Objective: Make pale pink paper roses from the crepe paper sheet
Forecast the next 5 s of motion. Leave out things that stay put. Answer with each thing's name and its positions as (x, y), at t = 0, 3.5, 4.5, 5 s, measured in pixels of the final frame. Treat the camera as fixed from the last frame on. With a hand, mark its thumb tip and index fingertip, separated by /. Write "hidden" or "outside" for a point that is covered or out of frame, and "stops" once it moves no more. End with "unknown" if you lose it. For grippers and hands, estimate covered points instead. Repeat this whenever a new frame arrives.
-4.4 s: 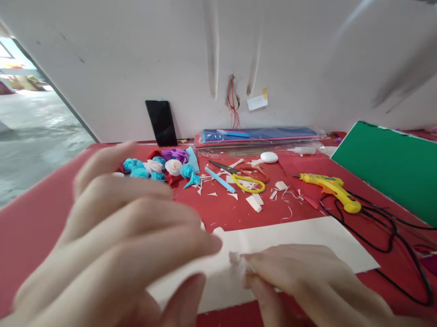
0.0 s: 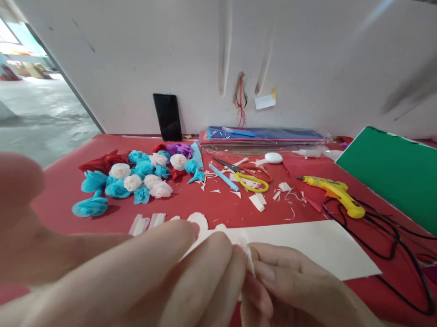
pale pink crepe paper rosebud: (247, 253) (261, 254) (259, 257) (259, 258)

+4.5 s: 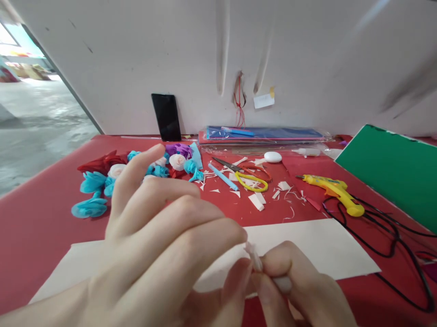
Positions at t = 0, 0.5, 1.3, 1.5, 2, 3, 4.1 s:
pale pink crepe paper rosebud: (256, 257) (255, 258) (256, 233) (253, 235) (249, 232) (249, 264) (254, 308)
left hand: (233, 235)/(252, 247) (234, 231)/(245, 275) (223, 209)/(258, 239) (239, 219)/(250, 244) (238, 229)/(244, 244) (232, 260)/(237, 269) (234, 296)/(232, 307)

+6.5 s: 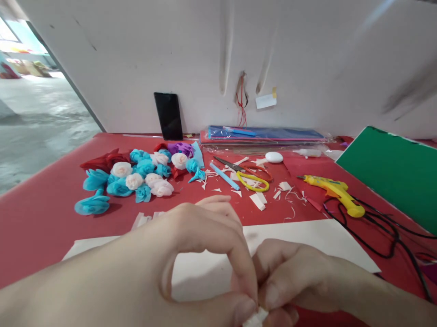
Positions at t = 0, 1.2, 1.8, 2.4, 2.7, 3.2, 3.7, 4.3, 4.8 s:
pale pink crepe paper rosebud: (256, 319) (255, 278) (255, 252) (259, 249) (261, 248) (263, 263) (264, 272) (252, 243) (249, 244)
left hand: (236, 319)/(251, 306) (236, 251)/(242, 267) (246, 251)/(242, 261) (245, 245)/(244, 254) (240, 239)/(245, 244) (260, 278)/(274, 278) (269, 291)/(283, 294) (267, 255)/(260, 259) (278, 265)/(254, 267)
right hand: (262, 310)/(250, 316) (260, 279)/(265, 295) (255, 257)/(274, 273) (263, 263)/(287, 279) (264, 258)/(290, 275) (266, 277)/(280, 286) (266, 288)/(284, 293) (255, 243)/(263, 301) (243, 249)/(266, 299)

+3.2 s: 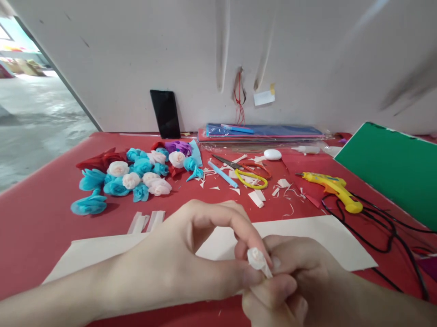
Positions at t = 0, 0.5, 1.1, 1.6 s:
pale pink crepe paper rosebud: (258, 261) (260, 270) (247, 240) (244, 242)
left hand: (255, 275)/(268, 275) (264, 289)/(277, 291) (262, 253)/(254, 256) (272, 263)/(248, 265)
right hand: (261, 275)/(276, 283) (262, 285)/(279, 291) (250, 240)/(258, 299) (238, 247)/(261, 297)

